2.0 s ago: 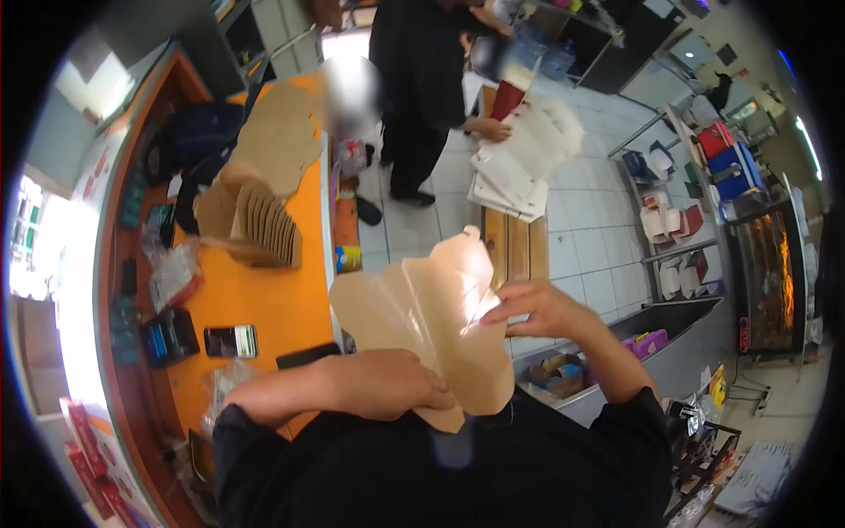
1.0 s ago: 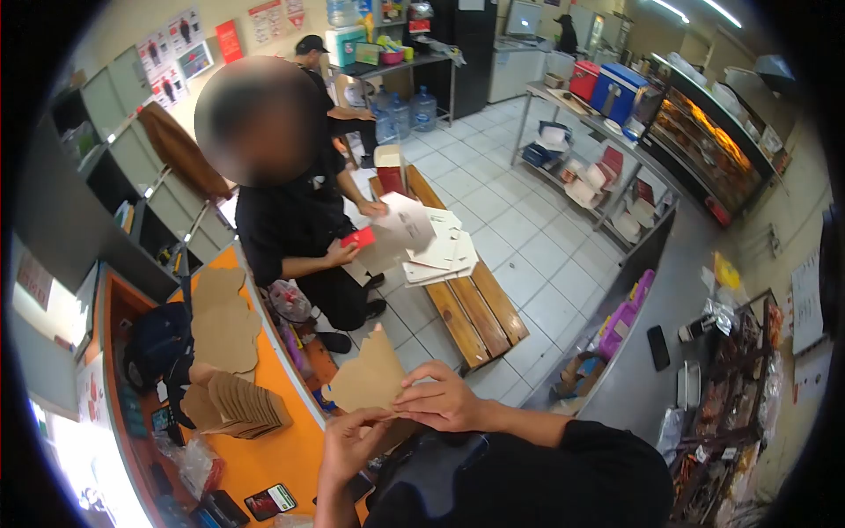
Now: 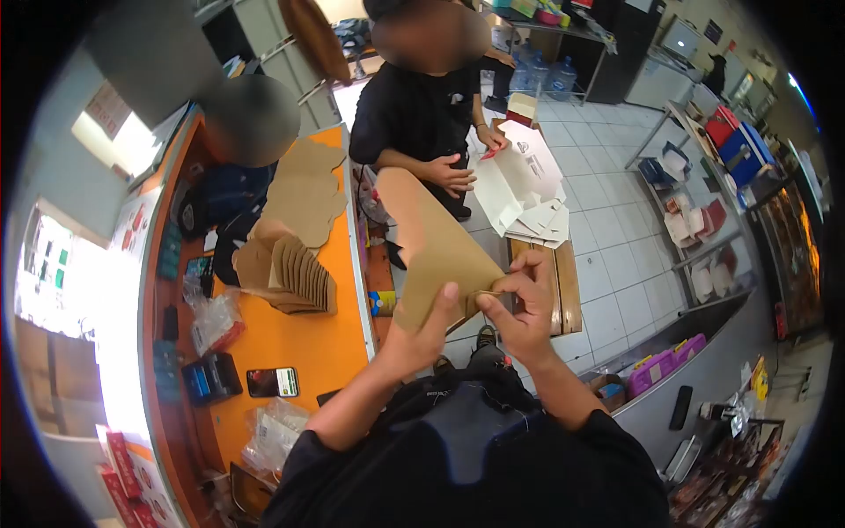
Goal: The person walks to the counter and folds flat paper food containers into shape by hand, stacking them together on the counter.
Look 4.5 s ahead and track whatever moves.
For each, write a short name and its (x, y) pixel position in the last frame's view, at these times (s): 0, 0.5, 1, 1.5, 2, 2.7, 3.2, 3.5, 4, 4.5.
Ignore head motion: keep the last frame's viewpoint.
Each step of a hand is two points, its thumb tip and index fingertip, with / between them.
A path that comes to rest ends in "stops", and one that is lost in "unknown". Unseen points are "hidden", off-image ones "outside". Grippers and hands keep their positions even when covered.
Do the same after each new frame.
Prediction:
brown paper food container: (438, 257) (433, 280) (447, 320) (459, 340) (470, 345) (440, 349) (443, 335) (465, 320) (445, 354) (447, 368)
left hand: (451, 287)/(457, 269) (433, 312)/(440, 291) (467, 357)/(471, 348) (466, 398)/(466, 388) (485, 368)/(479, 315) (451, 369)/(441, 366) (443, 337)/(439, 331) (402, 325)/(411, 309) (437, 357)/(444, 334) (434, 366)/(444, 344)
right hand: (475, 305)/(488, 298) (474, 318)/(491, 305) (467, 366)/(487, 314) (503, 374)/(501, 352) (492, 364)/(494, 351) (465, 362)/(469, 353) (464, 336)/(467, 329) (491, 312)/(497, 310) (471, 329)/(467, 316) (480, 356)/(457, 354)

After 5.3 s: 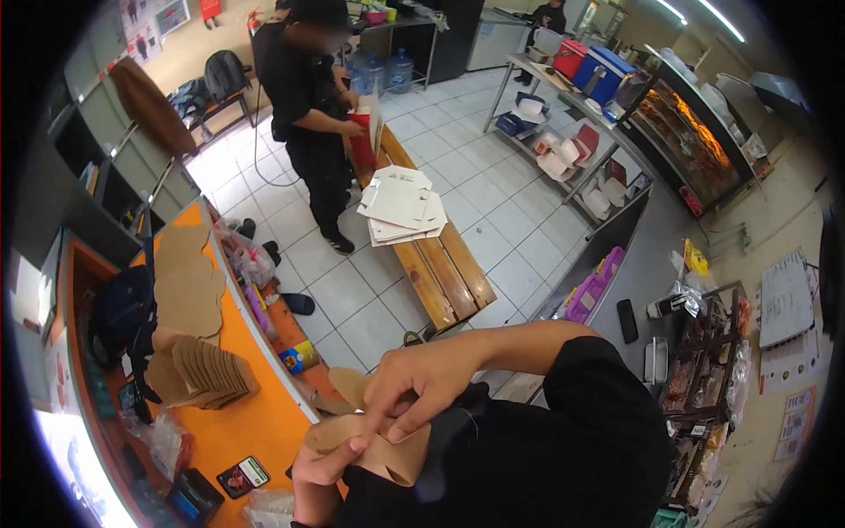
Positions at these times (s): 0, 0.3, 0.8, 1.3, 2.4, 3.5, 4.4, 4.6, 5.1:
brown paper food container: (376, 440) (381, 430) (374, 423) (366, 402) (376, 417) (341, 388) (320, 364) (340, 380) (319, 360)
left hand: (358, 442)/(367, 424) (378, 446)/(388, 426) (375, 444)/(388, 426) (395, 453)/(411, 436) (413, 467)/(427, 438) (349, 399)/(349, 391) (296, 414)/(271, 381) (293, 379)/(319, 357) (308, 381)/(330, 365)
right hand: (406, 443)/(364, 438) (408, 438)/(332, 364) (408, 424)/(365, 401) (427, 430)/(373, 378) (419, 384)/(387, 381) (377, 385)/(360, 375) (351, 392)/(351, 380) (361, 391)/(364, 377) (346, 357)/(355, 345)

